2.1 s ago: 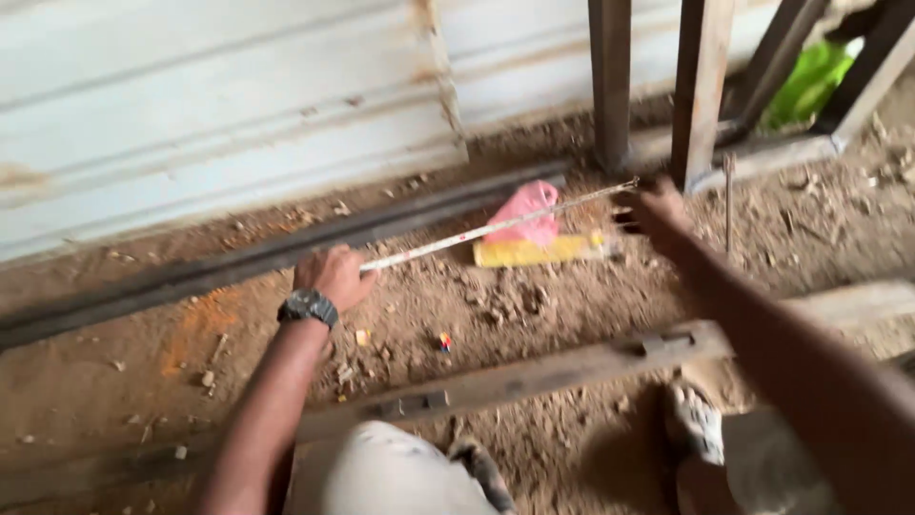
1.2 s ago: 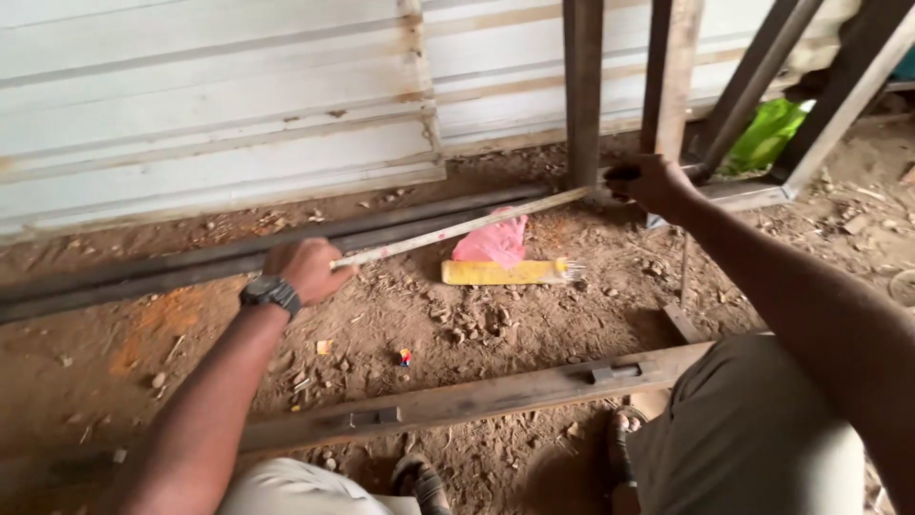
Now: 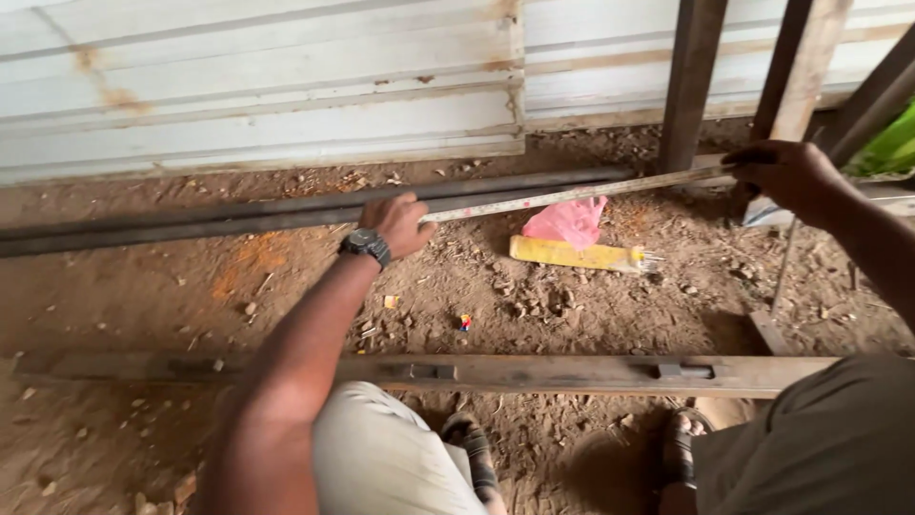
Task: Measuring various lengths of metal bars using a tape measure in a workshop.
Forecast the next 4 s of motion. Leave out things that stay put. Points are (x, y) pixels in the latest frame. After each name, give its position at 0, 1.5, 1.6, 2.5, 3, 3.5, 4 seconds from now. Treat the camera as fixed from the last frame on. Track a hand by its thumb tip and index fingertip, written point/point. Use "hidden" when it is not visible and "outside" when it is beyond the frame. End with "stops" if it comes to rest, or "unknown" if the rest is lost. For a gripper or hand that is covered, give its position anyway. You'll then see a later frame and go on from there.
tape measure with white blade: (565, 196) (557, 203) (563, 204) (593, 192) (555, 203) (560, 205) (581, 198)
left hand: (433, 224)/(415, 223) (418, 231)/(405, 224) (424, 231)/(410, 226) (401, 233)/(393, 224) (383, 236)/(377, 227) (382, 236)/(379, 223) (417, 237)/(406, 218)
right hand: (737, 172)/(729, 166) (761, 178)/(757, 167) (764, 180)/(758, 164) (813, 159)/(808, 157) (803, 172)/(796, 163) (803, 176)/(796, 166) (801, 171)/(799, 159)

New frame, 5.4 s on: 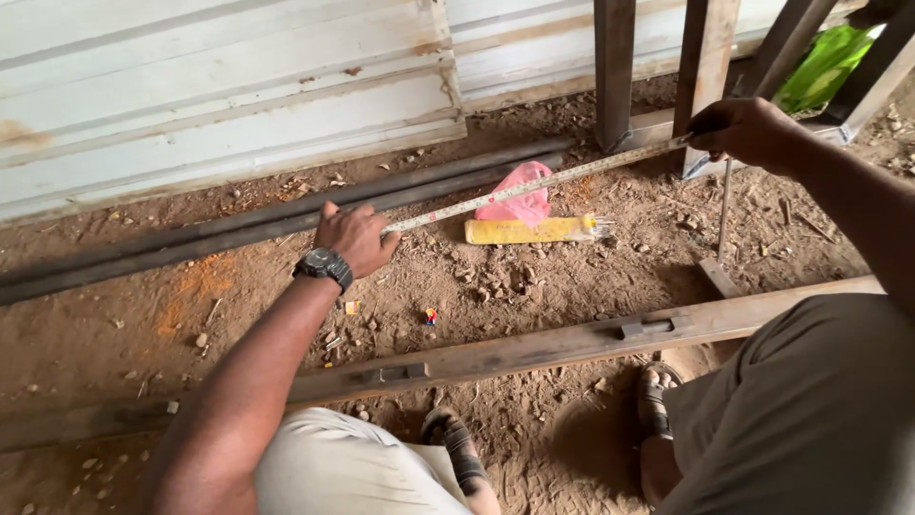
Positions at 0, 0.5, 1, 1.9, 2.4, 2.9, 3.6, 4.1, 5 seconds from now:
tape measure with white blade: (529, 186) (527, 190) (516, 204) (874, 233) (761, 238) (868, 285) (863, 283) (812, 287) (793, 283)
left hand: (393, 236)/(374, 238) (393, 239)/(376, 239) (401, 255)/(391, 243) (716, 257)/(709, 240) unknown
right hand: (693, 143)/(688, 134) (695, 147)/(688, 138) (713, 131)/(713, 130) (809, 274)/(779, 264) (883, 211)/(854, 219) outside outside outside (896, 271)/outside

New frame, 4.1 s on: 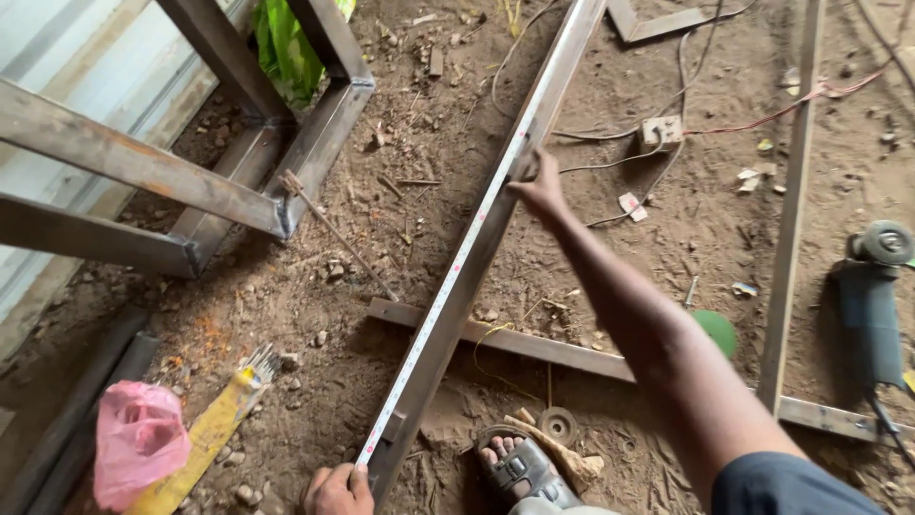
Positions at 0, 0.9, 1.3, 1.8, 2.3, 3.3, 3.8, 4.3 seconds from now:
tape measure with white blade: (476, 229) (452, 257) (456, 251) (455, 249) (458, 260) (423, 338) (434, 328) (445, 323)
left hand: (360, 472)/(353, 477) (348, 467)/(342, 474) (350, 467)/(345, 474) (350, 465)/(342, 470) (334, 480)/(329, 488) outside outside outside
right hand: (508, 184)/(535, 147) (501, 182)/(540, 106) (499, 189)/(542, 111) (495, 191)/(538, 118) (530, 122)/(518, 128) (432, 316)/(431, 321) (438, 318)/(436, 318) (378, 493)/(394, 415)

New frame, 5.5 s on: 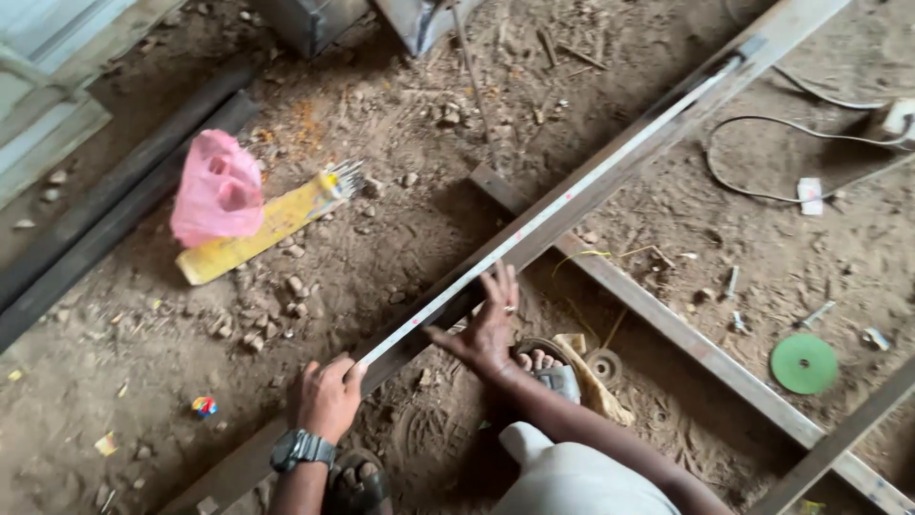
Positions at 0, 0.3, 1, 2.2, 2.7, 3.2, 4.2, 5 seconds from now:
right hand: (426, 325)/(485, 272) (432, 320)/(505, 261) (452, 306)/(529, 246) (441, 325)/(513, 258) stops

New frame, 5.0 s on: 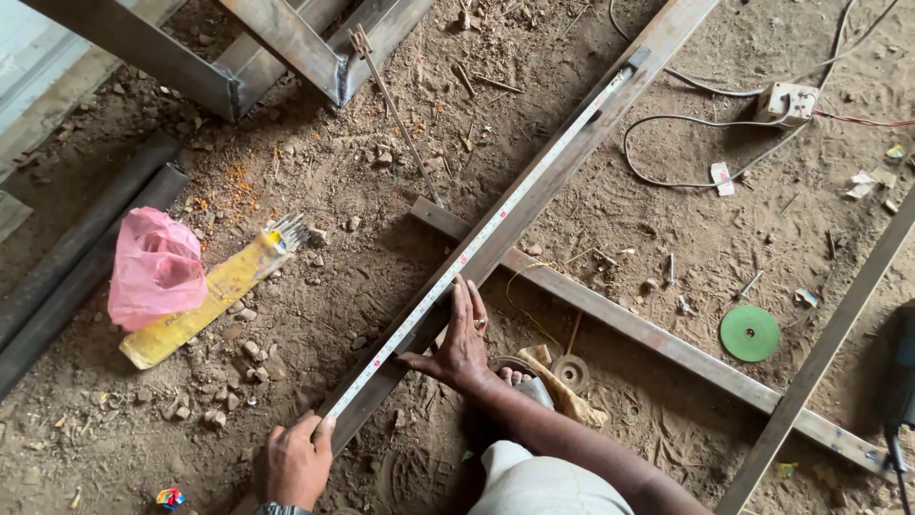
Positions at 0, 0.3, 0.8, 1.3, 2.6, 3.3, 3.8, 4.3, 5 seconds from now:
tape measure with white blade: (482, 239) (491, 235) (489, 235) (492, 233) (243, 386) outside outside outside outside
left hand: (326, 418)/(323, 435) (328, 420)/(320, 434) (328, 419)/(321, 429) (327, 417)/(323, 427) (268, 363)/(289, 354) outside outside outside outside

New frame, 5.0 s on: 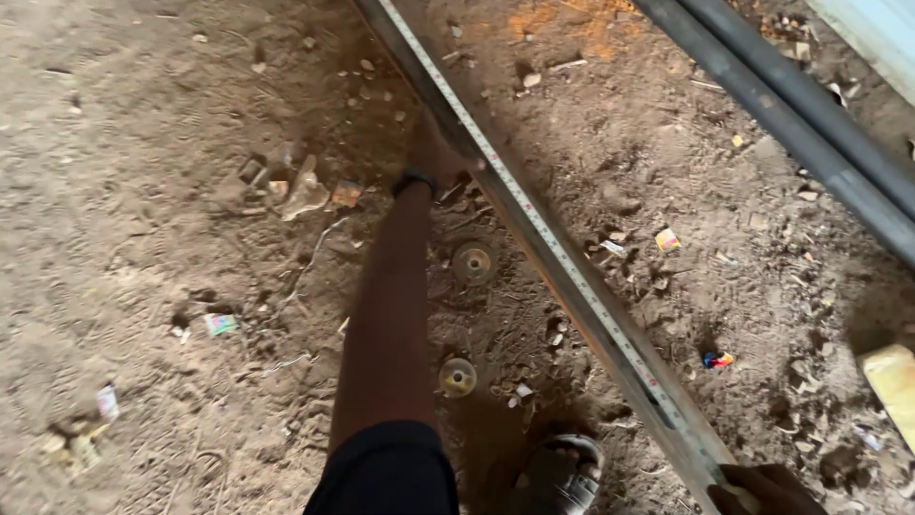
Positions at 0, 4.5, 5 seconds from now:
tape measure with white blade: (550, 239) (617, 315) (621, 336)
left hand: (480, 161)/(425, 100) (603, 274)/(598, 300) (600, 288)/(593, 317)

